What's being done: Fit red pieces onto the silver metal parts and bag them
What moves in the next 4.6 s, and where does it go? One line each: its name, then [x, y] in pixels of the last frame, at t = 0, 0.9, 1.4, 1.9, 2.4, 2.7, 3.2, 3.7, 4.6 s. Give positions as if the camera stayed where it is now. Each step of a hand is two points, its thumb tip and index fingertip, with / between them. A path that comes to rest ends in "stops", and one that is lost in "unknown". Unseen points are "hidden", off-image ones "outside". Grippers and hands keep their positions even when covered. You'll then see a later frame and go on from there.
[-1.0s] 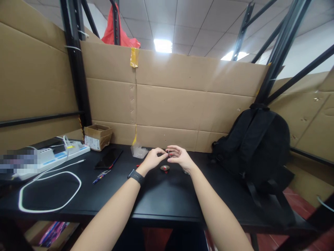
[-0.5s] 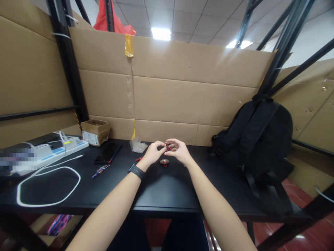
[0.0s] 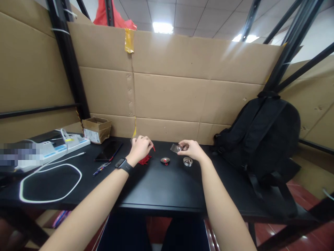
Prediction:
silver metal disc: [179, 149] [186, 160] hidden hidden hidden hidden hidden hidden hidden
silver metal disc: [165, 160] [165, 160] [167, 161] [167, 149] [175, 147] [187, 159] hidden hidden hidden
small red plastic piece: [166, 164] [166, 164] [167, 164] [164, 149] [157, 147] hidden hidden hidden hidden
small clear plastic bag: [174, 148] [174, 148] [174, 148] [174, 148] [174, 148] [174, 148] [175, 149] [162, 154] [160, 149]
left hand: [152, 145]/[151, 148] [148, 151]/[149, 152] [169, 161]/[168, 163] [163, 150]/[164, 149] [154, 148]/[154, 148] [146, 155]/[146, 154] [149, 148]/[149, 149] [153, 148]/[155, 148] [162, 149]/[162, 143]
right hand: [178, 154]/[179, 146] [188, 167]/[184, 159] [181, 155]/[181, 151] [164, 158]/[164, 146] [174, 154]/[174, 146] [186, 163]/[185, 156] [178, 153]/[179, 148] [167, 161]/[166, 158] [164, 149]/[164, 140]

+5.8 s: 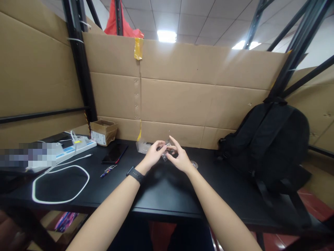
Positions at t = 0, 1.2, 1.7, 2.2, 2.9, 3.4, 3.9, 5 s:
small clear plastic bag: [166, 151] [141, 145] [141, 144] [141, 144] [140, 143] [140, 143] [140, 142] hidden
left hand: [166, 147]/[166, 144] [139, 150]/[139, 142] [142, 148]/[141, 146] [142, 149]/[142, 148] [140, 144]/[139, 145] [140, 146]/[140, 139] [143, 149]/[140, 138] [142, 157]/[148, 156]
right hand: [168, 154]/[170, 137] [148, 147]/[148, 145] [145, 148]/[145, 146] [146, 149]/[146, 146] [147, 149]/[147, 147] [145, 149]/[146, 146] [145, 146]/[143, 147] [188, 157]/[188, 158]

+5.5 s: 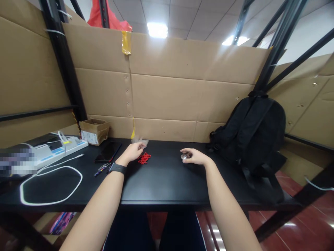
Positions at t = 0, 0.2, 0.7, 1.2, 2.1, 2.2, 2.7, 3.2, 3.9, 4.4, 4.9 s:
left hand: [142, 150]/[146, 148] [144, 148]/[147, 147] [146, 147]/[147, 147] [146, 148]/[148, 147] [138, 168]/[135, 155] [136, 178]/[133, 162] [137, 181]/[135, 165] [137, 180]/[136, 167] [138, 175]/[138, 167] [148, 155]/[147, 155] [149, 155]/[149, 156]
right hand: [183, 162]/[181, 153] [184, 159]/[181, 153] [186, 164]/[182, 154] [189, 165]/[180, 156] [189, 172]/[190, 156] [191, 180]/[196, 165] [194, 180]/[196, 170] [198, 180]/[198, 169] [193, 172]/[191, 166] [186, 164]/[182, 156] [188, 161]/[183, 153]

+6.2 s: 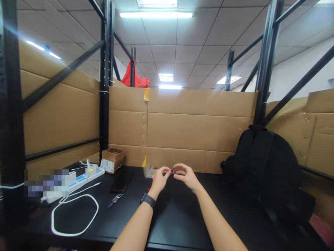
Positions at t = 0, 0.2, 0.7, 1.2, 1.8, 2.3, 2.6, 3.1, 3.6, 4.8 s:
silver metal disc: [175, 171] [175, 174] [176, 176] [176, 176] [177, 174] [173, 173] [174, 175] [177, 187] [177, 194] [176, 193]
small red plastic piece: [172, 172] [172, 172] [173, 176] [174, 176] [173, 176] [176, 175] [176, 178] [177, 183] [177, 190] [177, 191]
left hand: [171, 171]/[172, 172] [172, 174]/[172, 172] [174, 177]/[175, 177] [173, 177]/[174, 176] [174, 176]/[175, 175] [173, 175]/[171, 171] [174, 177]/[173, 171] [176, 187]/[178, 184] [176, 193]/[176, 191] [158, 185]/[161, 188]
right hand: [174, 177]/[175, 168] [175, 181]/[175, 172] [175, 183]/[176, 174] [175, 180]/[176, 176] [175, 180]/[178, 174] [176, 176]/[175, 175] [176, 177]/[175, 178] [179, 180]/[178, 182] [178, 188]/[177, 190] [198, 195]/[196, 184]

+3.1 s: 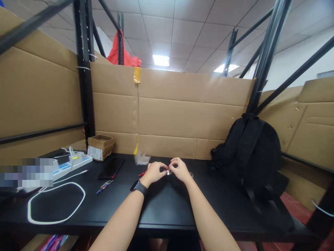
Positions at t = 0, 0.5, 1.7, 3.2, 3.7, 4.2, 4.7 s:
silver metal disc: hidden hidden [188, 174] [167, 161] [166, 163] [164, 163] [162, 163]
silver metal disc: [169, 172] [167, 178] stops
small red plastic piece: [169, 168] [168, 174] stops
left hand: [168, 171]/[169, 169] [167, 177]/[168, 175] [150, 170]/[152, 173] [164, 165]/[164, 165] [163, 165]/[163, 165] [163, 166]/[163, 165] [164, 164]/[162, 163]
right hand: [171, 166]/[169, 168] [169, 173]/[168, 174] [188, 178]/[187, 169] [166, 167]/[168, 158] [163, 168]/[165, 162] stops

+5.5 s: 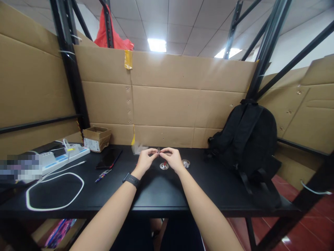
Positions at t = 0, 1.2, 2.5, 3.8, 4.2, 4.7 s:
silver metal disc: [159, 151] [161, 152] [177, 159] [177, 159] hidden hidden
silver metal disc: [186, 163] [186, 163] [186, 163] [183, 157] [165, 152] [162, 150]
small red plastic piece: [158, 153] [161, 153] [178, 156] [178, 156] hidden hidden
left hand: [159, 153]/[159, 153] [161, 154]/[160, 148] [144, 161]/[146, 160] [155, 154]/[156, 152] [158, 154]/[157, 148] [159, 153]/[160, 150]
right hand: [160, 154]/[160, 152] [160, 155]/[161, 155] [181, 161]/[182, 157] [184, 162]/[181, 155] [165, 159]/[165, 149] [162, 157]/[165, 146]

